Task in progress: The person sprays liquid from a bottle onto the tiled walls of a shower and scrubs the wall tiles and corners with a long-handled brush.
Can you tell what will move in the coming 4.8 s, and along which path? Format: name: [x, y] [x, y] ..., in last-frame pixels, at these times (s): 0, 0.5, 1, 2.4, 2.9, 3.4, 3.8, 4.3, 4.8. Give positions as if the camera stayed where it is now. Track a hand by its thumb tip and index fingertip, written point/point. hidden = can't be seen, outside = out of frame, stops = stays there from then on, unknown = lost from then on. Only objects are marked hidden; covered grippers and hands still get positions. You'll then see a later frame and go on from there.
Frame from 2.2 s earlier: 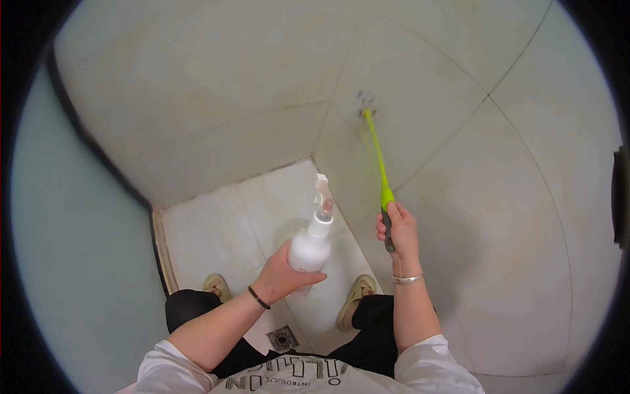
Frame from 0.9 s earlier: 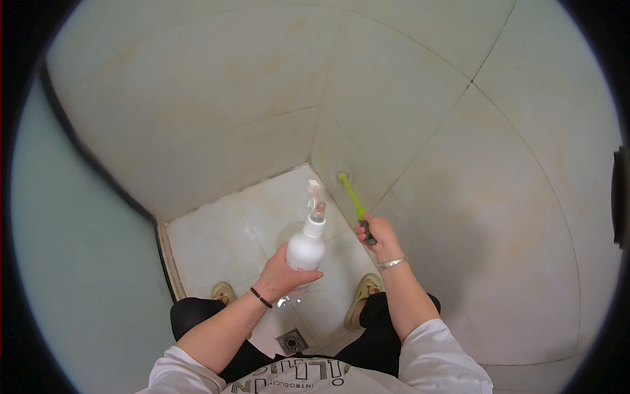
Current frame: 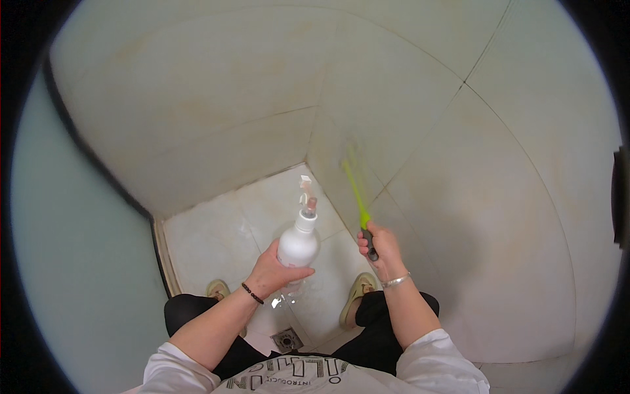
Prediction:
green long-handled scrub brush: [360, 204] [374, 224] [381, 253] [402, 262] [404, 271] [407, 266] [404, 271] [422, 257] [449, 224]
right hand: [371, 219]/[367, 226] [385, 243]/[380, 251] [390, 261]/[384, 267] [414, 291]/[408, 291] [417, 300]/[413, 295] [420, 297]/[421, 288] [418, 301]/[420, 291] [436, 293]/[438, 281] [456, 285]/[462, 270]

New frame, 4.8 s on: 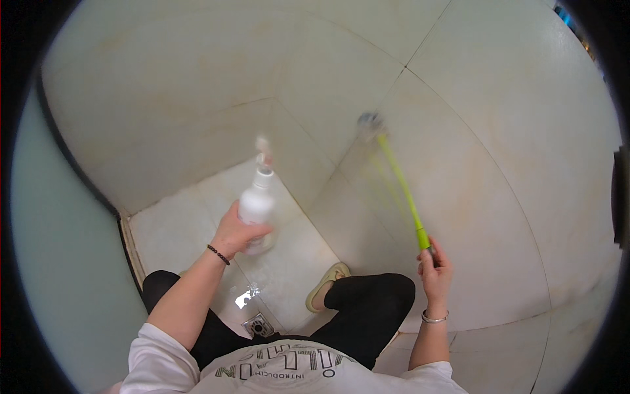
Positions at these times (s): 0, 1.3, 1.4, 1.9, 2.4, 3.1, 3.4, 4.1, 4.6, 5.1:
green long-handled scrub brush: [406, 192] [441, 137] [378, 164] [394, 160] [380, 122] [369, 191] [404, 191] [411, 176] [381, 143] [395, 147]
right hand: [419, 250]/[423, 236] [422, 197]/[420, 186] [394, 212]/[392, 201] [400, 215]/[408, 198] [395, 159]/[397, 146] [371, 241]/[364, 247] [383, 243]/[377, 247] [388, 228]/[380, 230] [387, 183]/[382, 194] [392, 192]/[384, 202]

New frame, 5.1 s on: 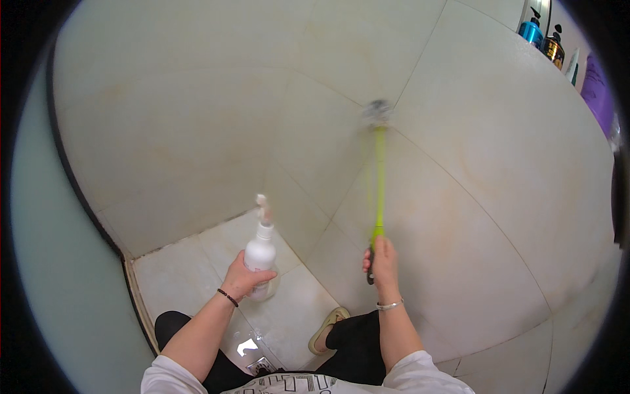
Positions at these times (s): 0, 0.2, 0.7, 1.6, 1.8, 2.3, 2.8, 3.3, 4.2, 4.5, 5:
white spray bottle: [261, 250] [258, 251] [258, 250] [254, 255] [258, 256] [250, 255] [250, 250] [252, 249] [254, 253] [258, 252] [243, 242]
green long-handled scrub brush: [380, 192] [435, 198] [422, 225] [310, 172] [342, 104] [291, 245] [312, 244] [319, 254] [307, 193] [288, 203] [249, 228]
left hand: [274, 272]/[259, 252] [274, 272]/[259, 252] [273, 271]/[258, 251] [270, 275]/[254, 256] [274, 277]/[259, 255] [272, 274]/[251, 255] [270, 271]/[252, 251] [269, 268]/[253, 249] [271, 272]/[252, 256] [273, 271]/[252, 252] [264, 262]/[237, 246]
right hand: [380, 234]/[375, 244] [402, 244]/[394, 251] [388, 269]/[380, 274] [313, 199]/[313, 204] [331, 138]/[329, 146] [293, 251]/[296, 258] [321, 257]/[327, 261] [326, 267]/[332, 272] [297, 224]/[297, 231] [281, 218]/[279, 225] [245, 231]/[244, 236]

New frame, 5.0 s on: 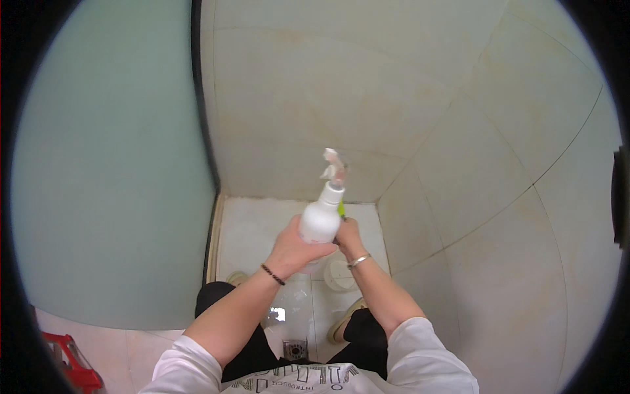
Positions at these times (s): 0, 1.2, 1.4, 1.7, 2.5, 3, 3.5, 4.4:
white spray bottle: [322, 217] [279, 227] [273, 231] [275, 228] stops
green long-handled scrub brush: [342, 209] [369, 194] [323, 196] [357, 195] [318, 199] [366, 196] [355, 196] [354, 160]
left hand: [334, 244]/[315, 219] [286, 254]/[273, 228] [288, 255]/[275, 230] [290, 252]/[276, 228] stops
right hand: [336, 210]/[333, 215] [337, 202]/[338, 209] [313, 208]/[313, 218] [339, 202]/[338, 207] [307, 216]/[309, 224] [352, 203]/[350, 209] [341, 207]/[341, 213] [340, 202]/[350, 195]

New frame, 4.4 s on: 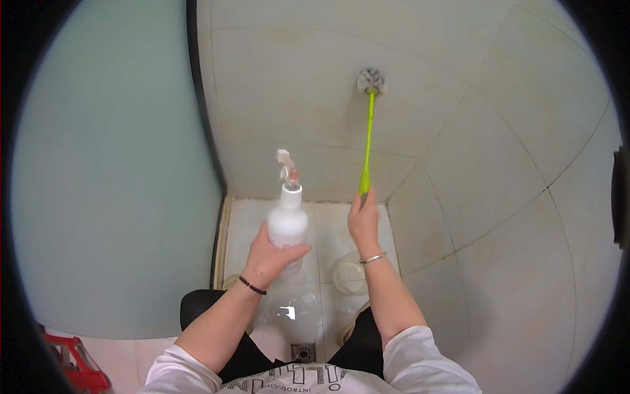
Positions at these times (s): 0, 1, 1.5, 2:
white spray bottle: [287, 221] [285, 223] [304, 221] [303, 218]
green long-handled scrub brush: [367, 151] [304, 169] [350, 200] [271, 174]
left hand: [304, 245]/[287, 222] [300, 245]/[281, 223] [317, 245]/[297, 219] [321, 241]/[299, 217]
right hand: [351, 195]/[361, 187] [315, 211]/[324, 206] [357, 220]/[365, 215] [306, 193]/[310, 184]

